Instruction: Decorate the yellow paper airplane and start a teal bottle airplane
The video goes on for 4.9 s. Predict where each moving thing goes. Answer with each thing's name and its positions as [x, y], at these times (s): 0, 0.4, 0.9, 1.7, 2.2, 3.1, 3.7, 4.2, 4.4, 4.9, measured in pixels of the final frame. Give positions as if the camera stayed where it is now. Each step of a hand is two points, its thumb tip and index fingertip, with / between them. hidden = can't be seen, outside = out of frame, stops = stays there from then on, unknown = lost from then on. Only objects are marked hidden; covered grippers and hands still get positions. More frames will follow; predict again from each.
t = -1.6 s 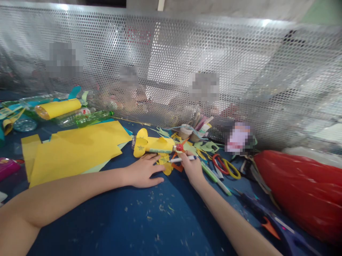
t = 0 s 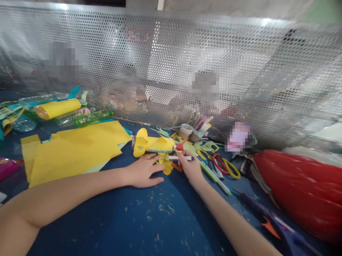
white marker with dark blue end: [181, 158] [181, 158] [181, 158] [181, 158] [180, 158] [181, 158] [181, 157] [199, 155] [197, 155] [193, 153]
left hand: [163, 181]/[165, 170] [163, 181]/[165, 169] [163, 181]/[165, 170] [163, 181]/[165, 170] [163, 180]/[165, 169] [163, 181]/[165, 170] [163, 181]/[165, 170] [163, 178]/[166, 161] stops
right hand: [177, 152]/[181, 161] [178, 153]/[182, 161] [177, 153]/[181, 161] [179, 154]/[181, 160] [178, 153]/[181, 161] [178, 153]/[182, 161] [181, 152]/[184, 160] [202, 147]/[196, 153] [195, 146]/[194, 146] [187, 147]/[186, 147]

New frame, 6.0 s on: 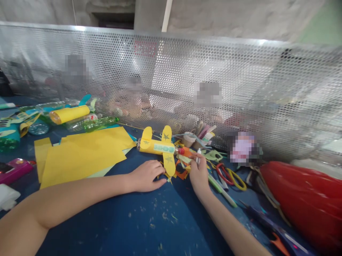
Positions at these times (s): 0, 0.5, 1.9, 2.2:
white marker with dark blue end: [198, 156] [205, 147] [225, 182] hidden
left hand: [167, 181]/[165, 176] [165, 181]/[164, 178] [157, 174]/[168, 177] [152, 167]/[162, 163]
right hand: [192, 159]/[192, 154] [203, 151]/[202, 148] [222, 172]/[220, 174] [188, 164]/[190, 169]

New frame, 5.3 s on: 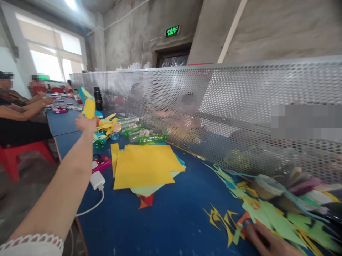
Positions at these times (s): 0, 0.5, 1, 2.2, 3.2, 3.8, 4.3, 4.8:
yellow paper bottle airplane: [89, 107] [92, 121] [95, 133] stops
clear bottle with red and white label: [139, 134] [139, 134] [139, 134] [150, 140] [166, 148] stops
green plastic bottle: [151, 139] [151, 139] [151, 139] [161, 145] [181, 156] stops
green plastic bottle: [131, 130] [131, 130] hidden [148, 133] [152, 138] [152, 138] [152, 138] [156, 141]
clear plastic bottle: hidden hidden hidden [129, 128] [132, 127] [141, 134] [141, 134] hidden

